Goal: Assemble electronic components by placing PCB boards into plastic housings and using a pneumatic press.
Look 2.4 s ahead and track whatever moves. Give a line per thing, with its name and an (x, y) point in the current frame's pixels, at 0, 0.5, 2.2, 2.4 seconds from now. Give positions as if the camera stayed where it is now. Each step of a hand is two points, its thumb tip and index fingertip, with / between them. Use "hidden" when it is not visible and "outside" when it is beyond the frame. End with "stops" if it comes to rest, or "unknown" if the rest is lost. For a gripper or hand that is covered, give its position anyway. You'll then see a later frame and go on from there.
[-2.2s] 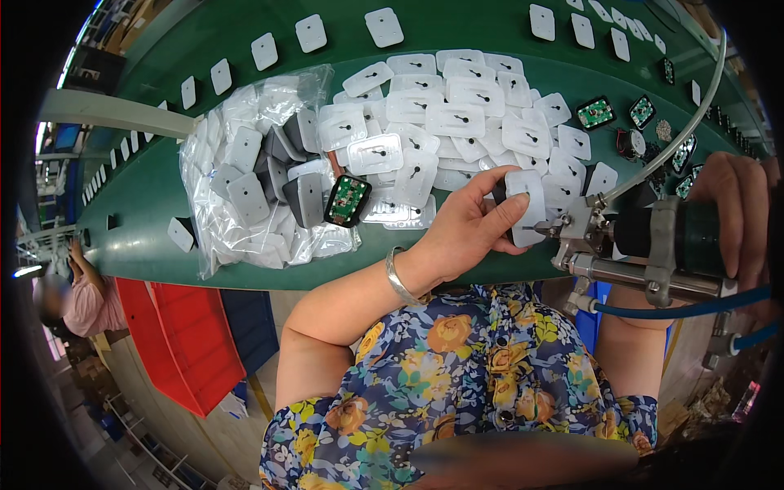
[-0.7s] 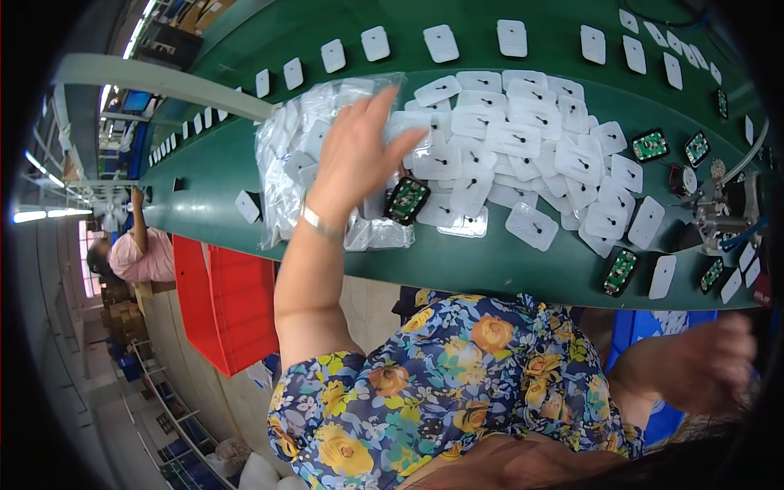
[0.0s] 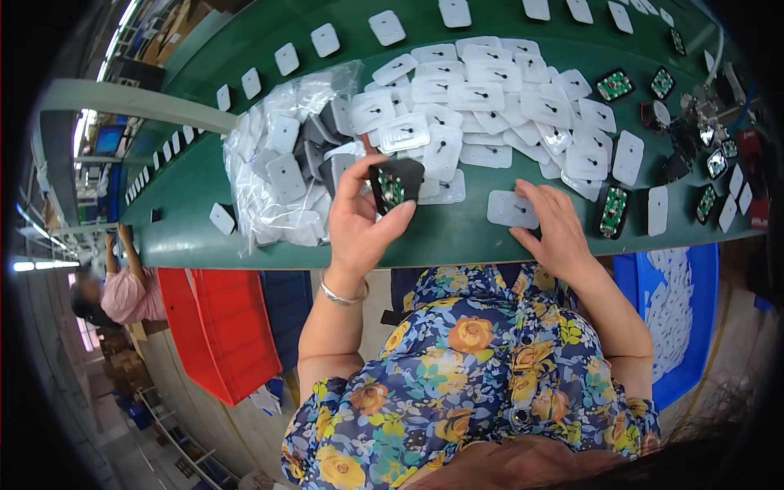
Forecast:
pneumatic press tool: (703, 116) (703, 116) (720, 100) hidden
black housing with green PCB: (396, 185) (498, 202) hidden hidden
white plastic cover: (513, 209) (531, 211) (523, 194) (526, 184)
left hand: (415, 204)/(395, 159) (507, 223)/(499, 165) (527, 199)/(527, 162) (535, 187)/(535, 159)
right hand: (528, 229)/(531, 181) (558, 240)/(567, 217) unknown

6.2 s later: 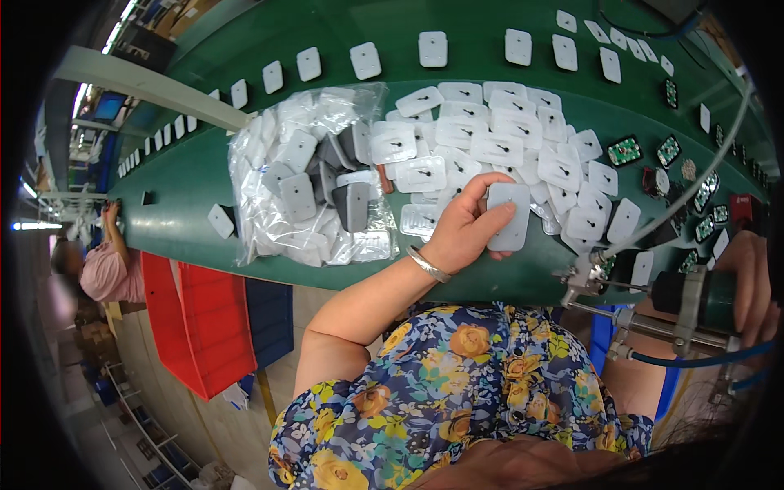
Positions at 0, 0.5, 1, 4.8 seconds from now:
pneumatic press tool: hidden (732, 299) (719, 193) hidden
white plastic cover: (507, 216) (380, 29) (389, 35) (389, 35)
left hand: (518, 209)/(523, 187) (393, 23)/(379, 10) (498, 17)/outside (533, 252)/(531, 210)

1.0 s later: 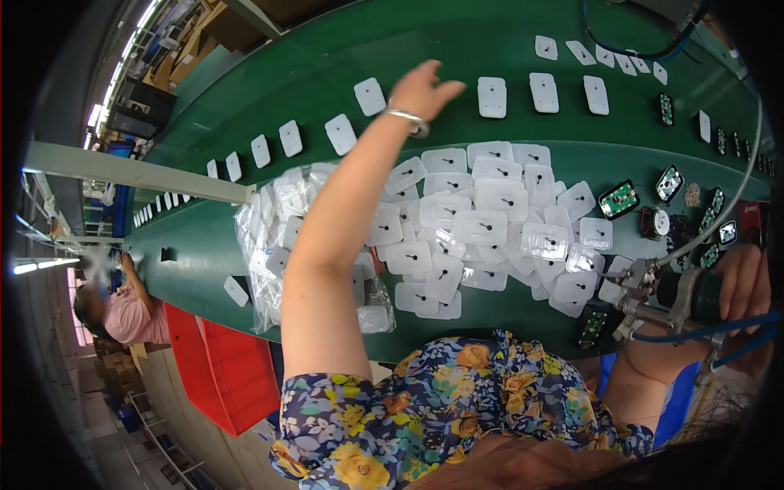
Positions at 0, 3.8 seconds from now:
left hand: (455, 85)/(431, 64) (497, 331)/(494, 295)

